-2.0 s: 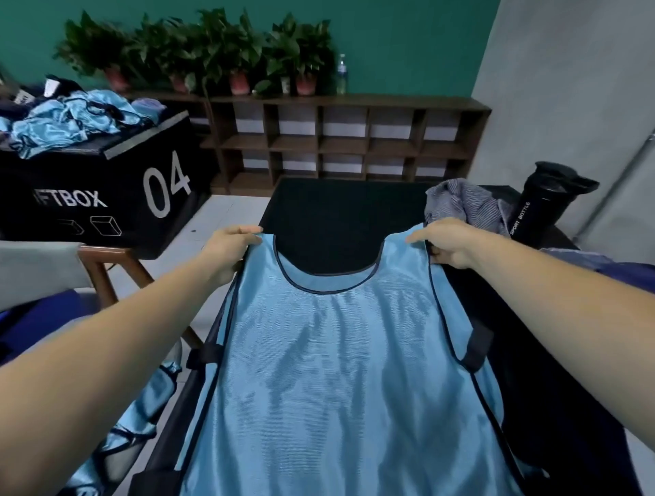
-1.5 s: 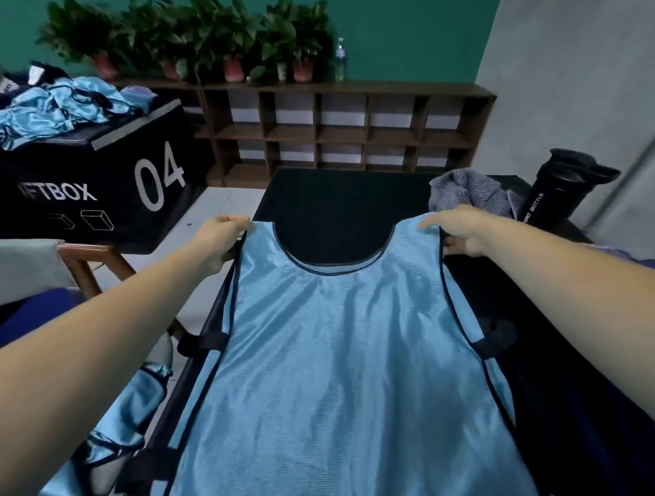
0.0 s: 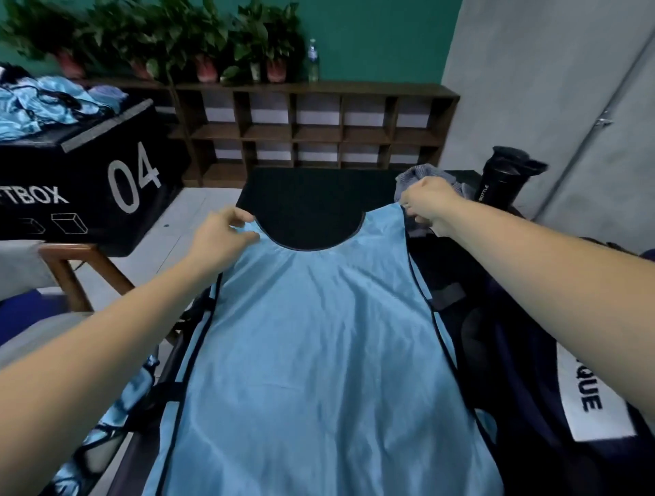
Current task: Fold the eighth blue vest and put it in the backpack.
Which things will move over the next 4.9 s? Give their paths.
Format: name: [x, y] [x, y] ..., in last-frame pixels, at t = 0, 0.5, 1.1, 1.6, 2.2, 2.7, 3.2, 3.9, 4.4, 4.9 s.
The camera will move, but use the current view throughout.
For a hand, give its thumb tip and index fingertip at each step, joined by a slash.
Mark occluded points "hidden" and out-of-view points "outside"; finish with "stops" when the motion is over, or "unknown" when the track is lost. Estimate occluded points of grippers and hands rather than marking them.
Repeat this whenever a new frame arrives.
light blue vest with black trim: [319, 353] [320, 411] [320, 416] [326, 405] [330, 378] [323, 360] [336, 406] [332, 418] [327, 440] [317, 430]
left hand: [257, 235]/[252, 223] [383, 446]/[382, 423] outside outside/[370, 451] [224, 320]/[221, 316] [239, 304]/[227, 290] [267, 435]/[257, 421] outside outside [158, 453]/[179, 455]
right hand: [406, 205]/[410, 201] [415, 329]/[412, 324] [454, 424]/[461, 421] [428, 399]/[435, 402] [421, 301]/[412, 298] [400, 268]/[392, 253] [455, 432]/[444, 419] outside outside [447, 465]/[448, 471]

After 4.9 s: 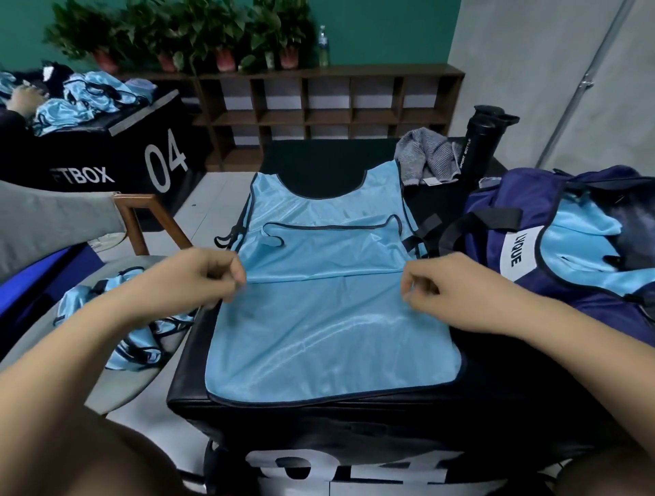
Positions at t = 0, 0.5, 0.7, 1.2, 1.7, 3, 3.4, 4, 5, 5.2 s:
light blue vest with black trim: [327, 281] [333, 288] [333, 287] [332, 286] [331, 285] [331, 288] [331, 288] [331, 288] [337, 273] [337, 272]
left hand: [228, 287]/[241, 289] [283, 228]/[269, 219] [293, 244]/[270, 225] [260, 223]/[261, 221] [248, 274]/[241, 270] [233, 344]/[240, 347] [284, 269]/[290, 238] [267, 211]/[264, 209] [260, 178]/[258, 181] [259, 184]/[260, 185]
right hand: [413, 298]/[413, 300] [368, 233]/[370, 219] [368, 233]/[370, 221] [377, 225]/[380, 222] [394, 242]/[385, 227] [438, 356]/[449, 344] [367, 273]/[371, 244] [386, 208]/[395, 209] [378, 176]/[381, 172] [386, 171]/[383, 173]

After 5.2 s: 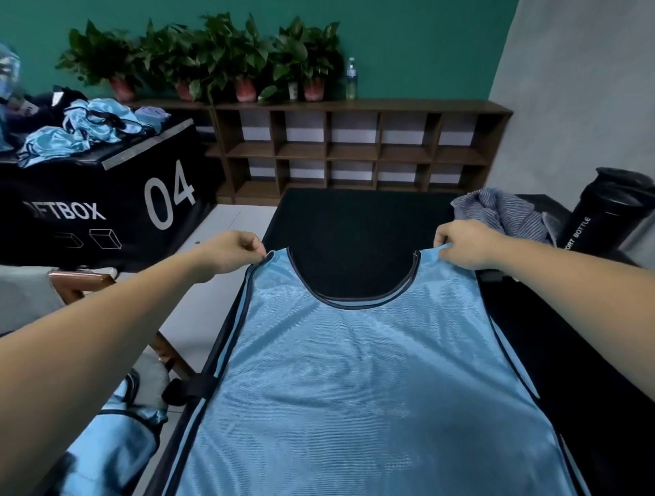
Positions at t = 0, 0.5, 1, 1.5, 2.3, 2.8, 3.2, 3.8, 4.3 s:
light blue vest with black trim: [366, 391] [366, 386] [366, 389] [368, 411] outside outside outside outside outside
left hand: [261, 259]/[262, 260] [259, 253]/[265, 244] [268, 259]/[266, 251] [253, 219]/[251, 203] outside outside unknown
right hand: [446, 250]/[442, 253] [452, 247]/[445, 250] [453, 244]/[449, 245] [466, 222]/[469, 222] outside unknown

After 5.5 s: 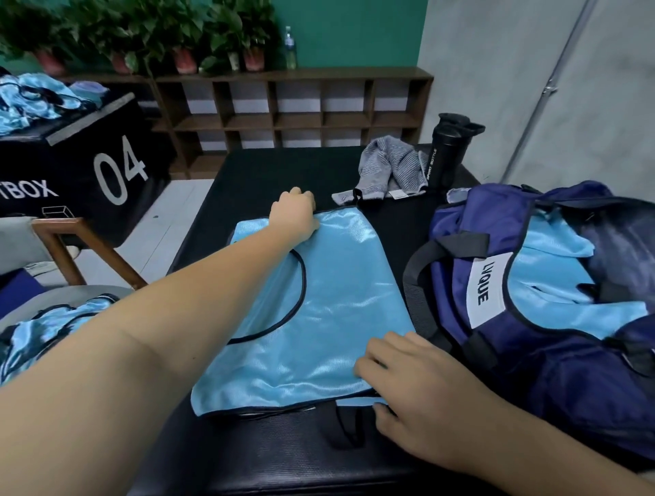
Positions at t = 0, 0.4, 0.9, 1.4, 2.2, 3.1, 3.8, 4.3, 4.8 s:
light blue vest with black trim: [312, 307] [306, 311] [300, 303] [301, 303] [311, 344] [311, 335] [318, 331] stops
left hand: [310, 220]/[309, 209] [322, 270]/[328, 253] [293, 423]/[289, 385] [242, 392]/[235, 380] [251, 305]/[242, 305] [294, 334]/[291, 333] [309, 324]/[320, 287] [304, 309]/[310, 286] [300, 315]/[296, 268]
right hand: [384, 406]/[379, 392] [386, 412]/[379, 398] [400, 399]/[382, 381] [385, 375]/[386, 373] [379, 293]/[375, 281] [370, 327]/[383, 332] [383, 321]/[365, 306] [376, 301]/[362, 256] [371, 301]/[359, 255]

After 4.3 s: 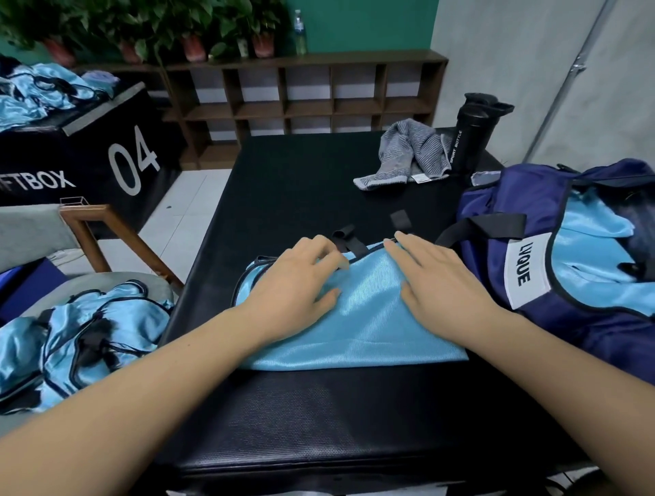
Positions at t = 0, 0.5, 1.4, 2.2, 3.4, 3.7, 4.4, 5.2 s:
light blue vest with black trim: [353, 309] [353, 308] [344, 308] [330, 310] [358, 319] [358, 320] [370, 333] [372, 341]
left hand: [337, 290]/[342, 268] [332, 297]/[325, 250] [268, 276]/[253, 277] [305, 240]/[307, 231] [355, 388]/[359, 347] [346, 399]/[346, 363] [334, 327]/[325, 333] [334, 303]/[318, 314]
right hand: [408, 283]/[392, 238] [403, 283]/[391, 237] [267, 387]/[271, 361] [309, 337]/[305, 315] [382, 399]/[374, 344] [384, 396]/[378, 343] [399, 332]/[429, 344] [398, 301]/[427, 321]

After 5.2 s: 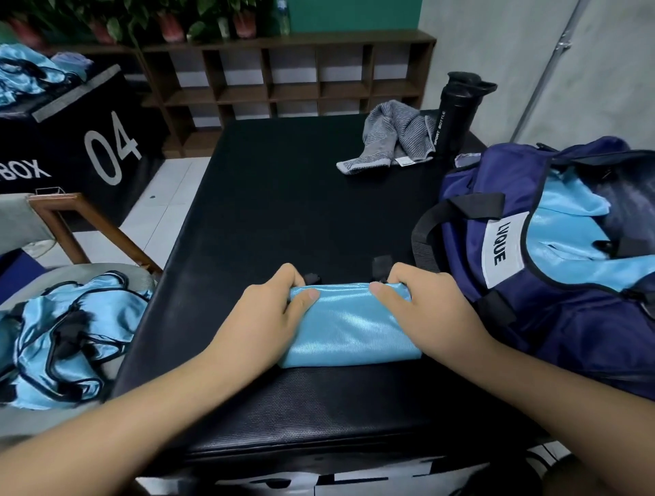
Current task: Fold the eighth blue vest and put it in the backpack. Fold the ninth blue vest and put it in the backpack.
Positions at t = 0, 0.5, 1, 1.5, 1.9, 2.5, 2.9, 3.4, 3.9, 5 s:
light blue vest with black trim: [350, 324] [344, 327] [357, 287] outside outside [639, 212] [584, 225] [587, 218] [573, 221] [580, 215]
left hand: [312, 287]/[296, 299] [313, 292]/[284, 301] [343, 240]/[322, 242] [585, 69]/[546, 72] [578, 134]/[546, 141] [491, 185]/[483, 179] [521, 185]/[541, 165] [526, 204]/[536, 193] [534, 227]/[522, 227] [181, 253]/[184, 251]
right hand: [376, 283]/[405, 302] [371, 293]/[385, 280] [384, 256]/[372, 211] [595, 108]/[560, 84] outside [578, 185]/[580, 178] [529, 206]/[530, 197] [572, 249]/[546, 218] [590, 247]/[566, 240] [290, 259]/[293, 233]

